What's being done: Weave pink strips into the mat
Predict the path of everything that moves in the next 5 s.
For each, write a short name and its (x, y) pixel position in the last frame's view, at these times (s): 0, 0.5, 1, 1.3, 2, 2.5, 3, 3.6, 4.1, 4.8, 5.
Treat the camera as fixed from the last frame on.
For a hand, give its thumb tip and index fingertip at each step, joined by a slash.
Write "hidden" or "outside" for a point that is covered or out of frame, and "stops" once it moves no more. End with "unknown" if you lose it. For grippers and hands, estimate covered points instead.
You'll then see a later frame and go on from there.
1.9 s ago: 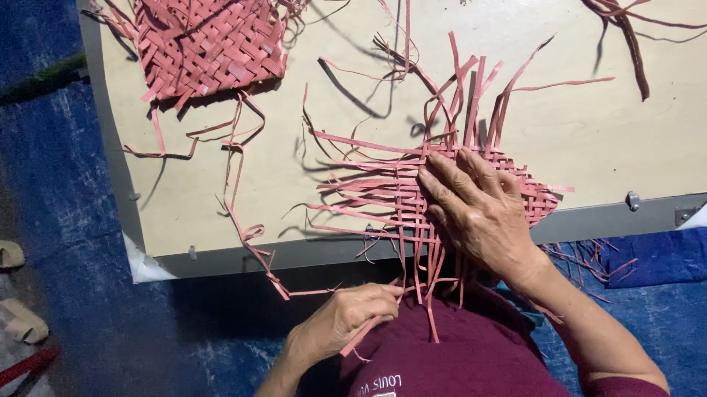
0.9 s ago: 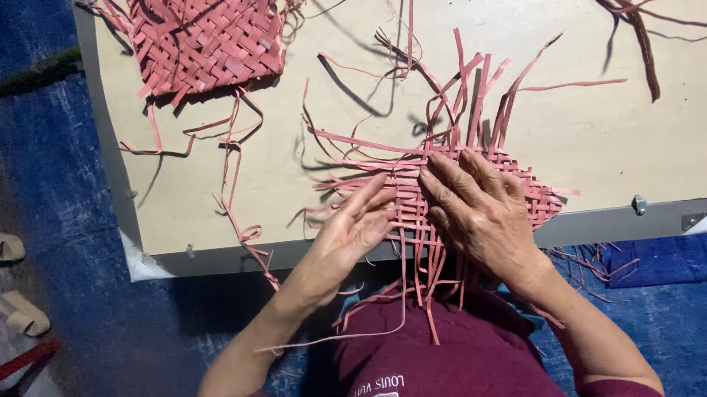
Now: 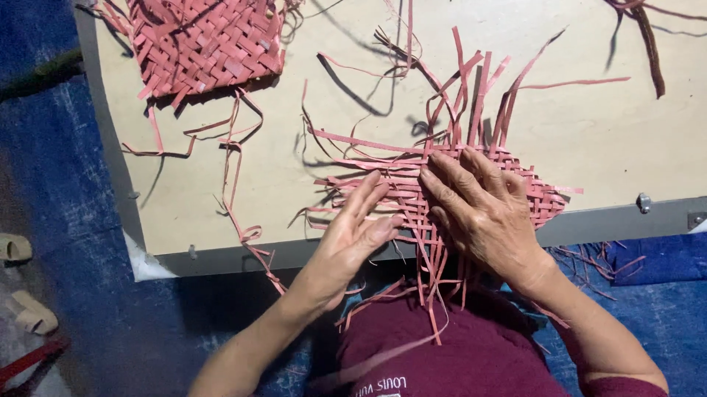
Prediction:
left hand: (392, 220)/(378, 170) (420, 231)/(406, 161) (422, 210)/(408, 172) (425, 210)/(407, 168) (425, 211)/(416, 169) (423, 212)/(414, 175) (426, 207)/(418, 170) (426, 207)/(419, 169) (429, 208)/(420, 170) (427, 210)/(424, 173) (430, 210)/(426, 174)
right hand: (433, 202)/(421, 175) (437, 197)/(429, 168) (435, 197)/(427, 169) (440, 201)/(435, 163) (454, 140)/(427, 111) (438, 134)/(441, 134) (464, 111)/(460, 109) (459, 121)/(460, 125) (450, 108)/(457, 114) (468, 146)/(467, 126) (483, 165)/(437, 153)

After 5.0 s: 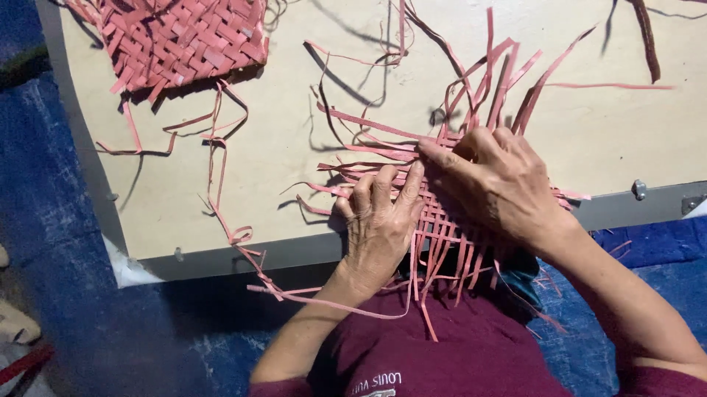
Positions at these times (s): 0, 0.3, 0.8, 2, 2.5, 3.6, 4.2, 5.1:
partly woven pink mat: (465, 193) (464, 195) (463, 194) (459, 189) (460, 187) (460, 189) (464, 191) (472, 180)
left hand: (422, 202)/(417, 166) (399, 204)/(409, 174) (409, 206)/(409, 166) (409, 212)/(414, 172) (401, 221)/(409, 193) (409, 221)/(413, 169) (393, 152)/(434, 119) (436, 161)/(442, 125)
right hand: (474, 155)/(428, 143) (455, 174)/(429, 144) (442, 187)/(428, 149) (447, 179)/(415, 156) (445, 177)/(418, 153) (449, 173)/(423, 151) (456, 176)/(425, 157) (529, 136)/(525, 128)

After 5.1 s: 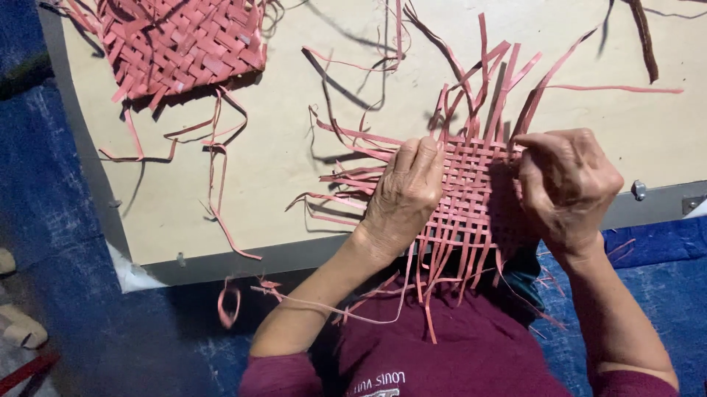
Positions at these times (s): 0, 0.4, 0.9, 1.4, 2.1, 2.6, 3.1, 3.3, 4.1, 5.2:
partly woven pink mat: (468, 192) (466, 197) (464, 198) (462, 197) (462, 197) (462, 198) (460, 202) (461, 204) (462, 204) (468, 202)
left hand: (433, 172)/(437, 138) (410, 174)/(441, 133) (410, 174)/(439, 140) (421, 168)/(432, 127) (421, 169)/(425, 130) (421, 169)/(430, 131) (420, 165)/(430, 132) (418, 155)/(433, 127) (423, 143)/(436, 132) (420, 163)/(452, 148)
right hand: (525, 148)/(520, 140) (477, 175)/(482, 138) (474, 172)/(482, 140) (482, 157)/(481, 141) (445, 123)/(435, 101) (434, 127)/(434, 123) (456, 138)/(456, 141) (464, 152)/(463, 145) (458, 147)/(456, 138) (486, 163)/(485, 141)

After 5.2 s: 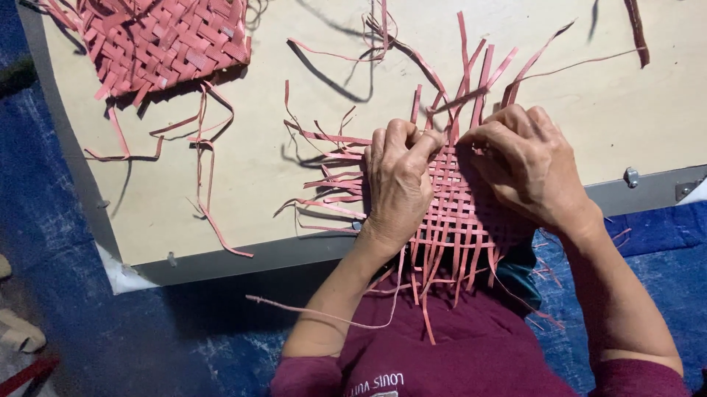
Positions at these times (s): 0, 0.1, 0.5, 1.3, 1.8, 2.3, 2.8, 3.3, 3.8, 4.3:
left hand: (409, 159)/(440, 143) (416, 159)/(438, 145) (409, 166)/(427, 135) (419, 194)/(404, 145) (403, 178)/(402, 144) (419, 151)/(412, 145) (415, 150)/(412, 152) (410, 151)/(413, 159) (425, 158)/(421, 139) (411, 155)/(416, 161)
right hand: (475, 158)/(474, 135) (474, 160)/(469, 133) (468, 151)/(439, 124) (477, 147)/(442, 127) (478, 152)/(441, 131) (472, 150)/(445, 139) (468, 151)/(449, 141) (471, 153)/(448, 142) (470, 153)/(448, 146) (447, 188)/(450, 142)

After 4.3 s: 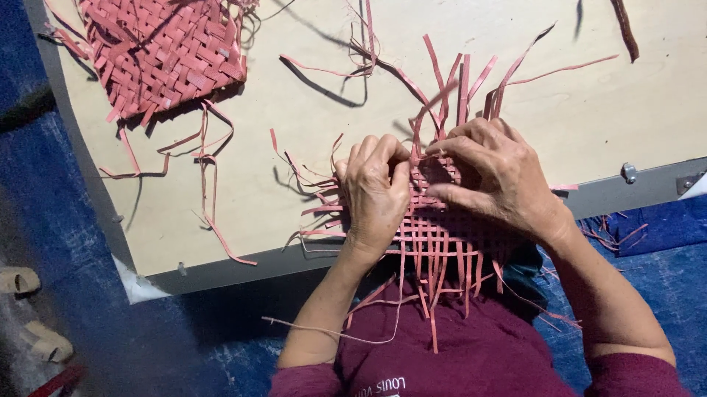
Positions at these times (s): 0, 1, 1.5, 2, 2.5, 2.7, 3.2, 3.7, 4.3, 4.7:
left hand: (399, 160)/(402, 166) (394, 163)/(407, 165) (389, 165)/(408, 166) (391, 165)/(403, 175) (387, 164)/(402, 162) (388, 162)/(401, 169) (398, 168)/(403, 167) (408, 164)/(404, 155) (406, 162)/(407, 160) (420, 176)/(409, 152)
right hand: (433, 191)/(436, 147) (430, 162)/(446, 163) (427, 159)/(445, 164) (428, 161)/(447, 164) (425, 161)/(446, 162) (425, 159)/(445, 163) (429, 142)/(442, 162) (431, 145)/(403, 96) (434, 168)/(430, 159) (436, 151)/(429, 145)

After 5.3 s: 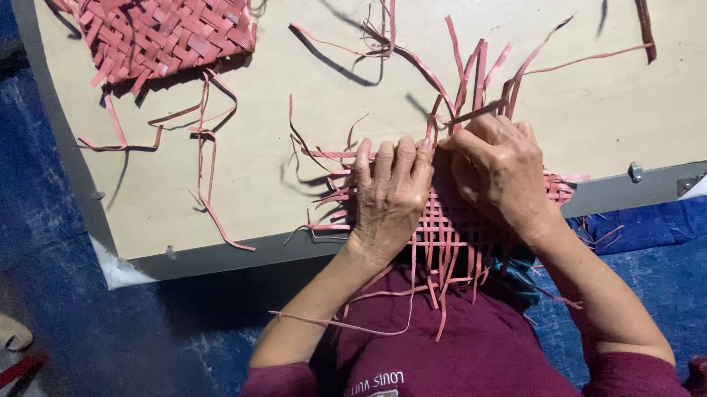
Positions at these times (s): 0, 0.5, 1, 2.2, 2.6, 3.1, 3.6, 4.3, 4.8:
left hand: (427, 161)/(427, 141) (433, 147)/(452, 115) (445, 143)/(453, 128) (452, 158)/(453, 131) (453, 155)/(445, 154) (454, 157)/(456, 140) (450, 155)/(457, 142) (441, 155)/(457, 137) (441, 127)/(428, 91)
right hand: (461, 149)/(451, 152) (460, 152)/(452, 147) (487, 131)/(481, 78) (470, 154)/(470, 127) (477, 149)/(472, 131) (504, 121)/(492, 102) (484, 115)/(500, 90) (490, 150)/(488, 129) (496, 154)/(469, 139)

